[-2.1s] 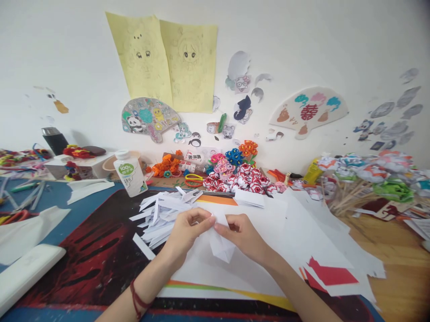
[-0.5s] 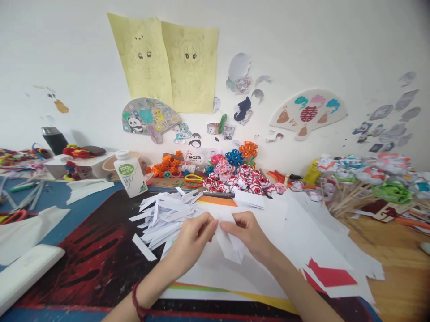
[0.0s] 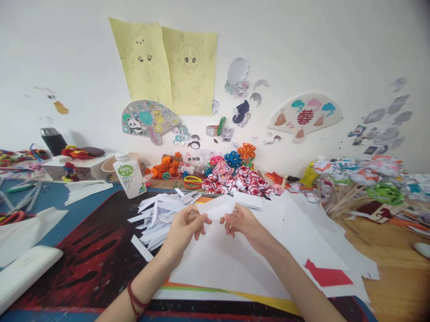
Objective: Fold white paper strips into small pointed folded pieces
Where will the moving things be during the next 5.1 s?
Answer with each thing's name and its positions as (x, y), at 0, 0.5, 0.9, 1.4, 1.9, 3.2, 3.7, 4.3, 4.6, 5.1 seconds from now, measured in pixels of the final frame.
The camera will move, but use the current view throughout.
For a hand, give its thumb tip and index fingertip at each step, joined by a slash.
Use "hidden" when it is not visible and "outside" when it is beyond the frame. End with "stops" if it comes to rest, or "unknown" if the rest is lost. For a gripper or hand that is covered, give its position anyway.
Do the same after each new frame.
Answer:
white folded paper piece: (218, 211) (223, 209) (228, 212) (221, 210) (220, 208) (221, 209) (219, 208) (221, 209) stops
left hand: (210, 214)/(203, 218) (215, 220)/(209, 227) (220, 224)/(212, 233) (216, 221)/(208, 229) (213, 218)/(207, 226) (215, 233)/(219, 233) (211, 219)/(209, 205) (213, 216)/(209, 224) (213, 215)/(208, 227) (220, 224)/(216, 225)
right hand: (224, 215)/(220, 210) (218, 222)/(219, 229) (217, 227)/(219, 232) (223, 223)/(225, 226) (225, 220)/(226, 223) (221, 224)/(225, 233) (219, 223)/(216, 229) (216, 224)/(211, 227) (216, 223)/(212, 229) (220, 224)/(218, 231)

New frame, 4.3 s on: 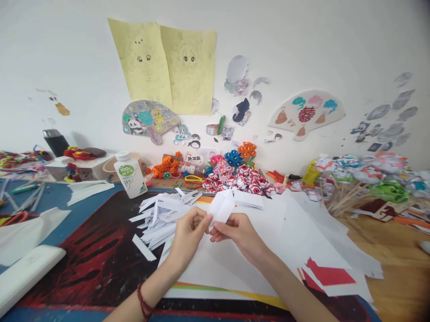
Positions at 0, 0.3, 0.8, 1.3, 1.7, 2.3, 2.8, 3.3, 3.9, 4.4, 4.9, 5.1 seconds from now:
left hand: (213, 215)/(209, 223) (213, 214)/(208, 226) (220, 223)/(216, 224) (219, 225)/(211, 238) (216, 220)/(209, 238) (215, 220)/(209, 239) (214, 219)/(211, 237) (222, 224)/(218, 238) (217, 221)/(213, 235) (216, 220)/(212, 232) (214, 217)/(212, 228) (213, 217)/(211, 228)
right hand: (216, 223)/(211, 226) (215, 222)/(212, 228) (220, 223)/(218, 230) (219, 227)/(218, 233) (220, 226)/(218, 231) (218, 225)/(217, 231) (218, 226)/(218, 234) (222, 220)/(223, 229) (219, 220)/(220, 228) (219, 221)/(221, 232) (217, 223)/(219, 234) (225, 212)/(222, 219)

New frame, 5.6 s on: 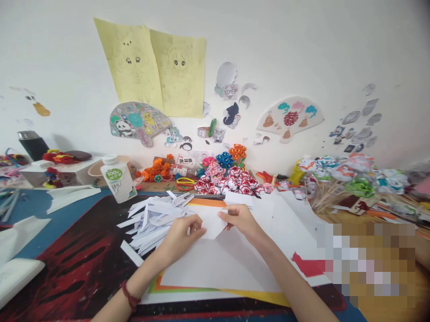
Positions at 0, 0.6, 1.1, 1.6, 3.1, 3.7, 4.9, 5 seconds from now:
white folded paper piece: (213, 224) (213, 236) (214, 238) (212, 238) (213, 243) (214, 246) (215, 249) (215, 249)
left hand: (205, 229)/(202, 232) (200, 236)/(206, 232) (203, 236)/(206, 240) (203, 240)/(206, 240) (202, 244)/(208, 243) (204, 236)/(205, 239) (211, 240)/(212, 245) (210, 240)/(212, 244)
right hand: (219, 214)/(219, 219) (223, 237)/(222, 234) (224, 232)/(220, 234) (222, 232)/(214, 232) (223, 233)/(219, 237) (230, 240)/(223, 243) (218, 243)/(220, 251) (219, 243)/(222, 251)

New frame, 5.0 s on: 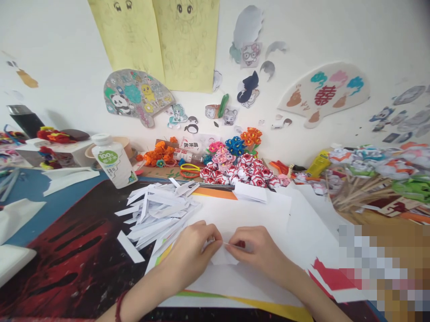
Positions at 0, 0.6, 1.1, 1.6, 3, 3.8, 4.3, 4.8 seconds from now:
white folded paper piece: (224, 253) (223, 248) (224, 248) (221, 245) (223, 245) (226, 244) stops
left hand: (218, 241)/(220, 247) (213, 236)/(216, 242) (213, 233)/(217, 239) (211, 223)/(211, 233) (211, 241)/(220, 239) (219, 242)/(223, 241) (218, 249)/(221, 246) (218, 248)/(219, 249)
right hand: (229, 246)/(233, 256) (235, 241)/(237, 251) (237, 240)/(239, 251) (236, 244)/(238, 255) (231, 247)/(231, 246) (232, 238)/(230, 240) (237, 235)/(232, 241) (233, 241)/(232, 245)

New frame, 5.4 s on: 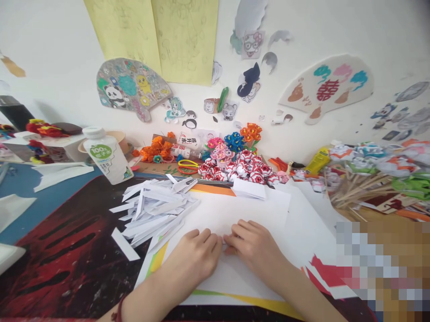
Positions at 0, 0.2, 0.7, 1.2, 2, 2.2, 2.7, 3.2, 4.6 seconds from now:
left hand: (213, 247)/(216, 251) (213, 249)/(214, 254) (214, 250)/(213, 252) (215, 247)/(207, 252) (216, 241)/(219, 247) (223, 241)/(219, 249) (212, 243)/(212, 254) (214, 247)/(216, 256) (213, 243)/(215, 250)
right hand: (226, 244)/(228, 244) (227, 242)/(230, 244) (238, 240)/(234, 241) (236, 243)/(237, 246) (238, 242)/(238, 246) (232, 243)/(237, 250) (241, 244)/(240, 253) (231, 244)/(234, 253) (243, 242)/(243, 250)

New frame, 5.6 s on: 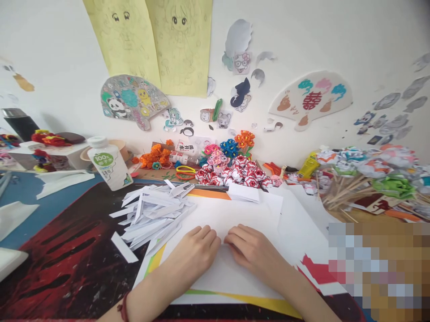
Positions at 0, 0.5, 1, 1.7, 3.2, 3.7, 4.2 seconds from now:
white paper strip: (244, 193) (244, 193) (244, 193) (244, 193) hidden (242, 194) (247, 181)
left hand: (212, 248)/(213, 252) (218, 248)/(217, 259) (211, 247)/(211, 262) (175, 213)/(181, 201) (191, 225)/(198, 219) (192, 228)/(200, 221) (197, 227)/(206, 221)
right hand: (232, 244)/(228, 249) (229, 249)/(231, 262) (233, 247)/(237, 262) (242, 194)/(240, 189) unknown

